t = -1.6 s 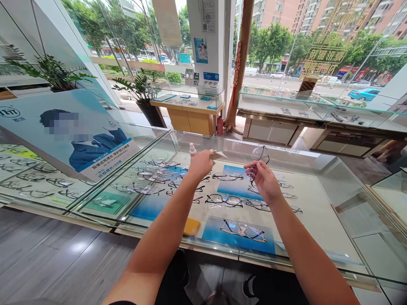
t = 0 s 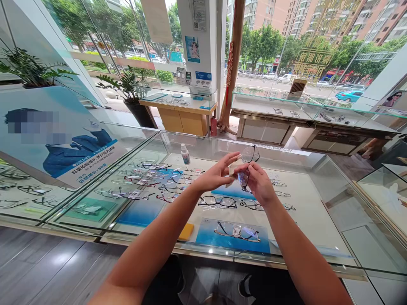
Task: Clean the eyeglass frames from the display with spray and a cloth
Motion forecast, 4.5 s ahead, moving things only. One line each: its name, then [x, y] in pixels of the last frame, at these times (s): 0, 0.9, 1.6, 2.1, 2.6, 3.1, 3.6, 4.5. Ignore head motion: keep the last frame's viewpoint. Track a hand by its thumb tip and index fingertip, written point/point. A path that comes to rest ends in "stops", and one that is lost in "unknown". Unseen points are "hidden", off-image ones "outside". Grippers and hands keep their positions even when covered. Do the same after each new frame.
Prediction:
beige cleaning cloth: [231, 171] [238, 176] [230, 167] [233, 166] [232, 168] [238, 166] [235, 167] [234, 172]
dark thin-rimmed eyeglasses: [247, 165] [252, 164] [251, 166] [242, 168] [239, 171] [238, 172] stops
left hand: [236, 181]/[242, 152] [236, 175]/[234, 155] [229, 155]/[223, 162] [231, 158]/[234, 157] [236, 161]/[233, 159] [235, 160]/[239, 167] [238, 164]/[236, 168] [234, 158]/[234, 169]
right hand: [248, 166]/[243, 170] [254, 162]/[248, 165] [254, 162]/[248, 167] [244, 169]/[239, 175] [239, 175]/[235, 182] [239, 174]/[235, 182] [235, 177]/[231, 186] [239, 174]/[235, 181]

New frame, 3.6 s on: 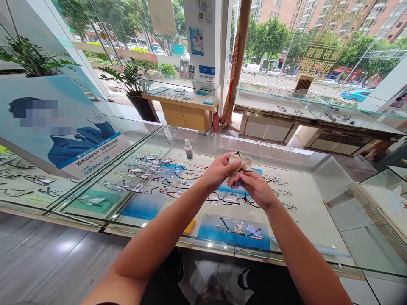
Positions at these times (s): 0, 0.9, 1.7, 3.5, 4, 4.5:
beige cleaning cloth: [240, 164] [238, 169] [238, 166] [243, 185] stops
dark thin-rimmed eyeglasses: [242, 170] [242, 171] [243, 170] [262, 161] [260, 162] [258, 164]
left hand: [243, 161]/[240, 165] [239, 155]/[239, 165] [246, 164]/[243, 163] [246, 169]/[244, 179] [245, 170]/[246, 184] [247, 167]/[249, 180]
right hand: [240, 174]/[235, 182] [244, 171]/[239, 178] [245, 171]/[241, 178] [265, 159]/[259, 162] [265, 160]/[258, 165] [260, 163]/[253, 168]

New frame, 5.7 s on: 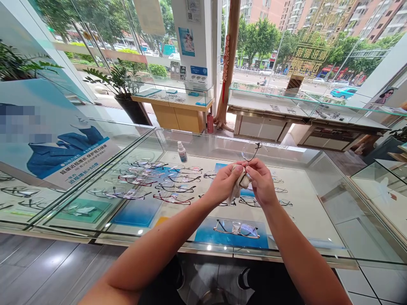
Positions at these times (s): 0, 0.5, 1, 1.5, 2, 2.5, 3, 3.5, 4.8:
left hand: [245, 166]/[249, 167] [244, 164]/[248, 168] [246, 167]/[247, 163] [247, 166]/[246, 170] [246, 170]/[248, 175] [250, 174]/[246, 173] [240, 162]/[242, 174] [242, 163]/[243, 168] [239, 160]/[242, 170]

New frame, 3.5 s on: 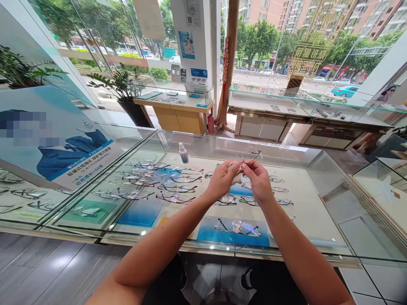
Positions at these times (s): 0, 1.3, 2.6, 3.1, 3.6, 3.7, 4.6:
beige cleaning cloth: [233, 179] [233, 180] [238, 181] [220, 154] [227, 167] [224, 163] [224, 163]
dark thin-rimmed eyeglasses: [245, 164] [244, 164] [264, 158] [270, 161] [259, 159] [255, 159] [244, 164]
left hand: [241, 162]/[243, 168] [238, 160]/[242, 170] [248, 174]/[245, 176] [217, 144]/[212, 148] [228, 163]/[225, 167] [226, 158]/[226, 152] [242, 170]/[233, 150]
right hand: [242, 165]/[241, 166] [243, 164]/[242, 164] [259, 158]/[258, 163] [266, 154]/[264, 160] [258, 157]/[256, 158] [256, 158]/[254, 159] [249, 165]/[248, 165]

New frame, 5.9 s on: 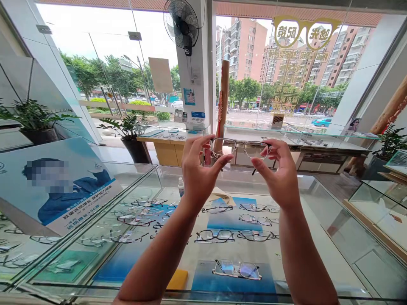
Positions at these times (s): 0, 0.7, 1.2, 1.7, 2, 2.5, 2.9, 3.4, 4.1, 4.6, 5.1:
left hand: [233, 155]/[217, 139] [231, 156]/[219, 142] [231, 158]/[213, 141] [231, 158]/[213, 139] [232, 159]/[213, 140] [231, 156]/[214, 139] [230, 157]/[215, 139] [229, 155]/[210, 140] [230, 155]/[208, 141] [231, 156]/[210, 142] [234, 159]/[215, 143]
right hand: [252, 159]/[262, 144] [251, 157]/[262, 140] [249, 158]/[263, 144] [250, 157]/[264, 143] [249, 157]/[262, 143] [249, 157]/[263, 142] [248, 158]/[261, 141] [248, 159]/[257, 146] [249, 160]/[257, 144] [263, 149]/[260, 146] [265, 148]/[257, 147]

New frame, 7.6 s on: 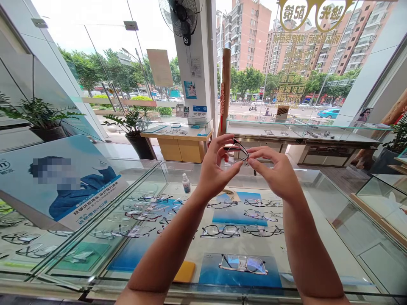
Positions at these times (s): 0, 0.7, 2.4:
dark thin-rimmed eyeglasses: [245, 154] [248, 149] [232, 201]
left hand: [244, 164]/[235, 137] [249, 159]/[248, 162] [224, 211]/[223, 213]

